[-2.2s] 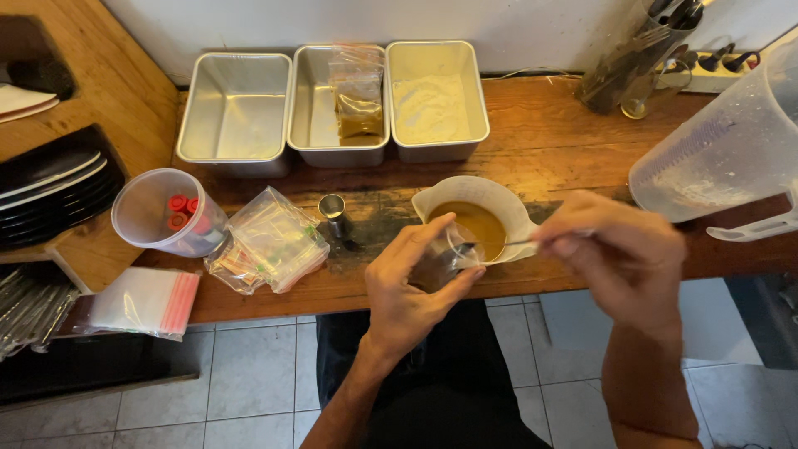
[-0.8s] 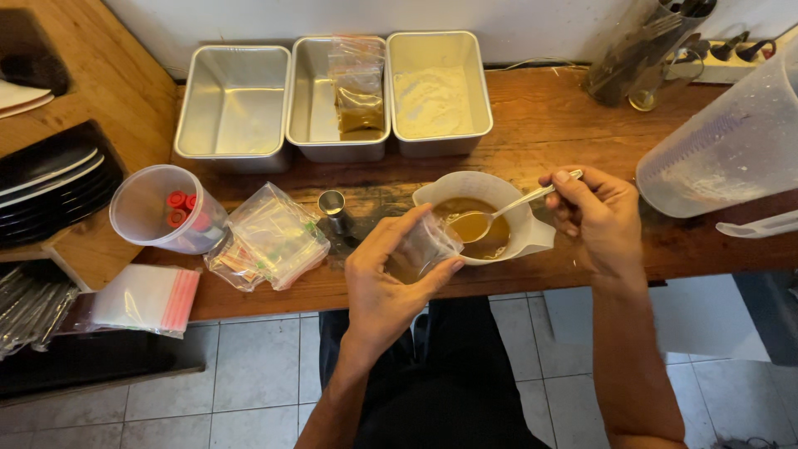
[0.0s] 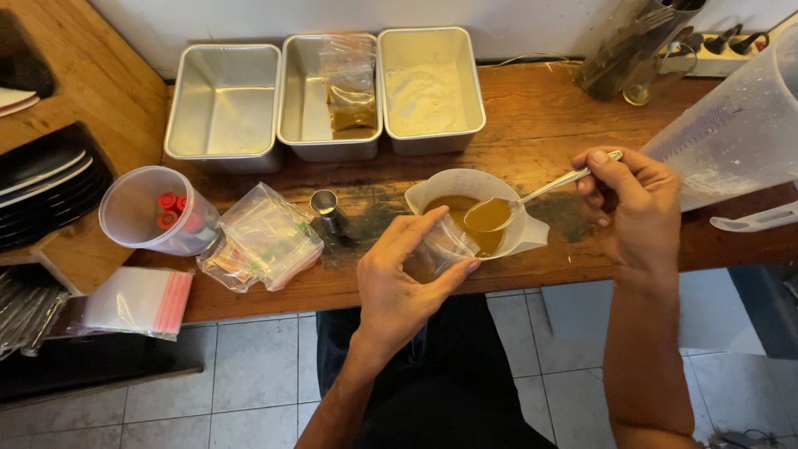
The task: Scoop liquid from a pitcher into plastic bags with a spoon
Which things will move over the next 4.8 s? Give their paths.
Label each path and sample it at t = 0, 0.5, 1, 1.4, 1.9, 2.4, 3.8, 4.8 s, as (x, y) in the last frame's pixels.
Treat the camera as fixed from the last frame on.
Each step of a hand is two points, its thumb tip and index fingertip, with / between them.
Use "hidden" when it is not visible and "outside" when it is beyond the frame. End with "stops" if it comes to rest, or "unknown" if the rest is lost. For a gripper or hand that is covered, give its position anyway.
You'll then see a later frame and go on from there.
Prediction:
metal spoon: (534, 195) (523, 197) (493, 217) (499, 238) (499, 197) (501, 202) (536, 190) (497, 226)
small clear zip bag: (439, 249) (441, 251) (438, 251) (434, 252) (407, 249) (409, 247) (436, 249) (439, 255)
left hand: (477, 261)/(447, 210) (479, 261)/(451, 209) (477, 261)/(447, 211) (472, 261)/(441, 209) (446, 254)/(412, 203) (446, 253)/(413, 205) (473, 257)/(445, 208) (475, 261)/(442, 207)
right hand: (593, 157)/(578, 162) (578, 151)/(562, 162) (524, 200)/(508, 201) (542, 238)/(525, 240) (551, 166)/(535, 170) (518, 175)/(506, 182) (596, 144)/(582, 153) (531, 211)/(514, 218)

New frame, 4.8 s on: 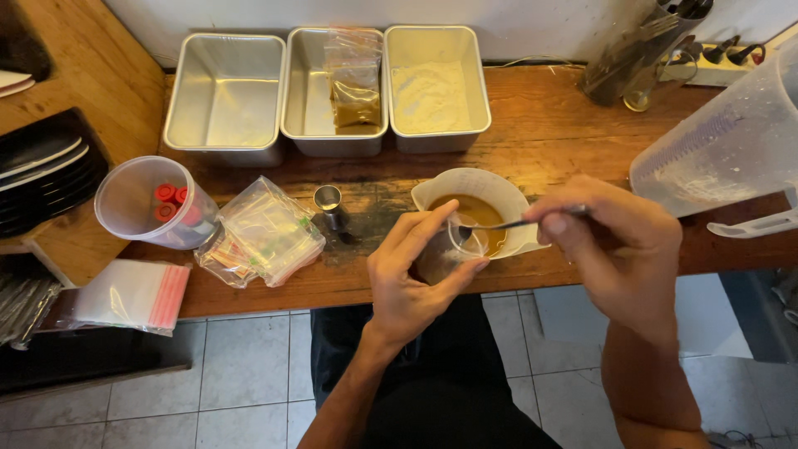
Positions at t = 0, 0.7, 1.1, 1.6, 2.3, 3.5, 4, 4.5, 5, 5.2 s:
metal spoon: (511, 224) (545, 204) (510, 218) (507, 201) stops
small clear zip bag: (449, 253) (419, 256) (411, 263) (426, 277) (440, 300) (455, 306) (443, 325) (406, 332) (303, 73) (325, 86)
left hand: (485, 260)/(454, 205) (455, 267)/(413, 210) (451, 274)/(401, 217) (461, 284)/(415, 231) (442, 289)/(446, 293) (453, 304)/(452, 300) (448, 318)/(445, 320) (409, 320)/(408, 325) (381, 251)/(367, 231) (382, 249)/(370, 231)
right hand: (546, 210)/(529, 218) (626, 188)/(609, 188) (521, 202)/(518, 194) (459, 285)/(462, 274) (467, 291)/(470, 293) (465, 314)/(471, 302) (453, 322)/(454, 320) (426, 326)/(422, 320) (345, 61)/(340, 59) (345, 63)/(336, 69)

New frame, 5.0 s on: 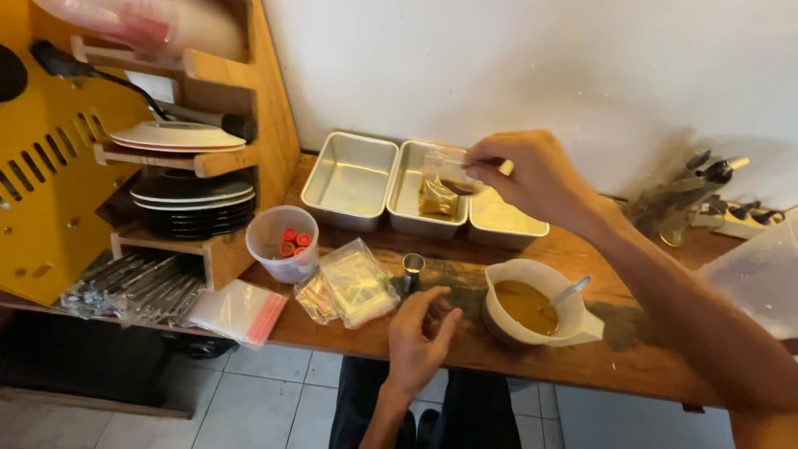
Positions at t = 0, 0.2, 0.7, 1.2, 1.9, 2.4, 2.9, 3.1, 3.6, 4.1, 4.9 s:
small clear zip bag: (451, 173) (435, 182) (439, 184) (436, 192) stops
small clear zip bag: hidden hidden hidden hidden hidden hidden hidden hidden hidden (383, 320) (402, 373)
clear pack of small zip bags: (359, 283) (359, 283) (359, 283) (359, 283) (359, 283) (359, 281) (359, 287) (361, 287) (362, 288) (369, 301) (364, 297)
left hand: (458, 310)/(450, 292) (456, 311)/(448, 294) (453, 307)/(447, 298) (422, 313)/(421, 305) (364, 313)/(366, 308) (359, 308)/(362, 303) (363, 307)/(364, 308) (361, 308)/(364, 300) (368, 311)/(360, 301) (385, 341)/(379, 300) (363, 344)/(370, 301)
right hand: (471, 170)/(466, 169) (448, 170)/(440, 173) (452, 174)/(449, 160) (568, 249)/(572, 234) (401, 337)/(392, 335) (376, 318)/(382, 316) (374, 333)/(377, 316) (378, 322)/(375, 313) (380, 321)/(380, 309) (381, 323)/(392, 324) (425, 361)/(419, 352)

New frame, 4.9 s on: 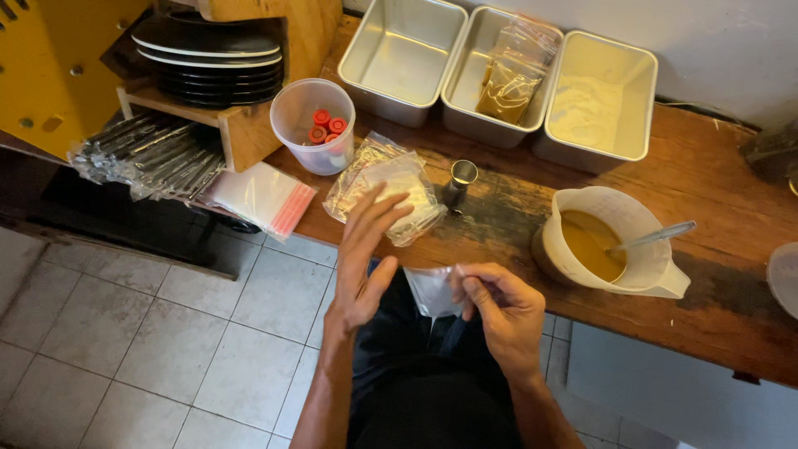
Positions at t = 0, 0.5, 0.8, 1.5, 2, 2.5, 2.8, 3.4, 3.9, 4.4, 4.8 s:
small clear zip bag: (434, 291) (450, 316) (449, 301) (451, 277) (453, 278) (471, 305) (467, 311) (467, 312) (475, 312) (478, 317) (486, 330)
left hand: (396, 257)/(409, 208) (454, 295)/(453, 289) (453, 281)/(456, 264) (455, 297)/(449, 309) (457, 304)/(450, 315) (494, 321)/(491, 268) (491, 302)/(490, 267) (487, 337)/(497, 289) (490, 336)/(492, 292) (499, 345)/(502, 298) (507, 364)/(513, 310)
right hand: (462, 283)/(457, 272) (487, 287)/(462, 305) (464, 296)/(456, 296) (455, 309)/(467, 314) (471, 299)/(482, 283) (488, 302)/(489, 298) (471, 348)/(481, 308) (476, 329)/(467, 319) (488, 337)/(474, 316) (515, 352)/(510, 322) (505, 318)/(508, 308)

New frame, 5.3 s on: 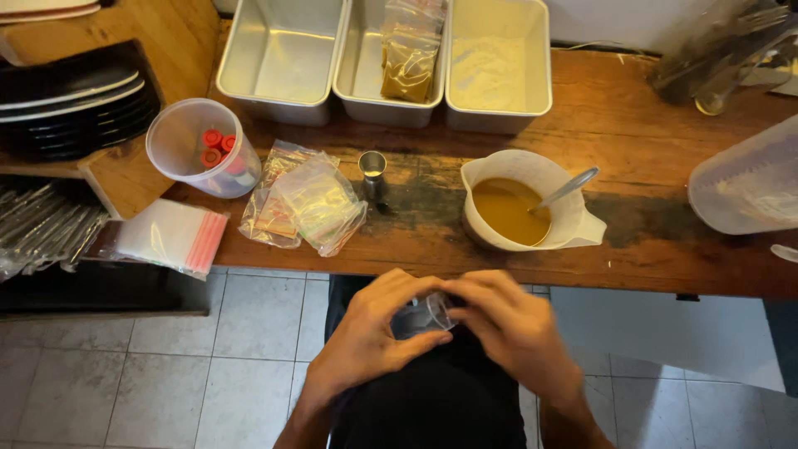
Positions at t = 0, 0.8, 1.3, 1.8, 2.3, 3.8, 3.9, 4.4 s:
metal spoon: (564, 190) (581, 202) (575, 199) (554, 202) (595, 191) (556, 212) (557, 217) (596, 187)
small clear zip bag: (423, 316) (434, 258) (444, 251) (464, 239) (481, 230) (489, 233) (488, 232) (466, 229)
left hand: (451, 339)/(444, 287) (464, 281)/(449, 231) (472, 275)/(455, 223) (501, 261)/(479, 204) (518, 250)/(502, 196) (526, 249)/(507, 196) (524, 250)/(507, 196) (501, 245)/(484, 194)
right hand: (452, 313)/(447, 284) (611, 186)/(600, 181) (597, 183)/(588, 186) (617, 177)/(605, 178) (674, 166)/(656, 173) (609, 197)/(592, 193) (609, 207)/(589, 206) (683, 165)/(663, 166)

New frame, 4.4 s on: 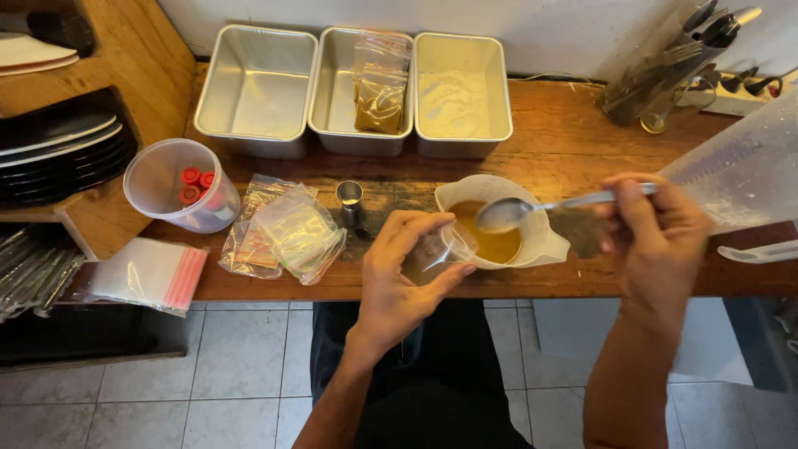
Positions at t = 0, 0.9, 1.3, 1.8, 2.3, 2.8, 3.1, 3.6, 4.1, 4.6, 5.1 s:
metal spoon: (555, 206) (514, 218) (536, 212) (569, 205) (545, 212) (528, 219) (519, 231) (553, 214) (527, 211) (520, 218) (553, 209)
small clear zip bag: (438, 252) (435, 251) (447, 251) (463, 248) (464, 252) (462, 251) (455, 252) (443, 251) (416, 258) (419, 260) (458, 249)
left hand: (472, 265)/(452, 219) (472, 264)/(448, 214) (480, 265)/(462, 215) (496, 262)/(474, 216) (499, 265)/(477, 219) (497, 264)/(475, 219) (490, 261)/(469, 216) (480, 264)/(460, 214) (448, 269)/(423, 223) (453, 271)/(431, 223) (491, 267)/(475, 217)
right hand: (625, 183)/(609, 185) (560, 190)/(550, 191) (592, 185)/(577, 190) (633, 174)/(618, 181) (601, 178)/(587, 183) (566, 191)/(550, 195) (568, 222)/(549, 226) (624, 200)/(605, 201) (557, 190)/(550, 190) (563, 190)/(552, 190) (614, 182)/(600, 187)

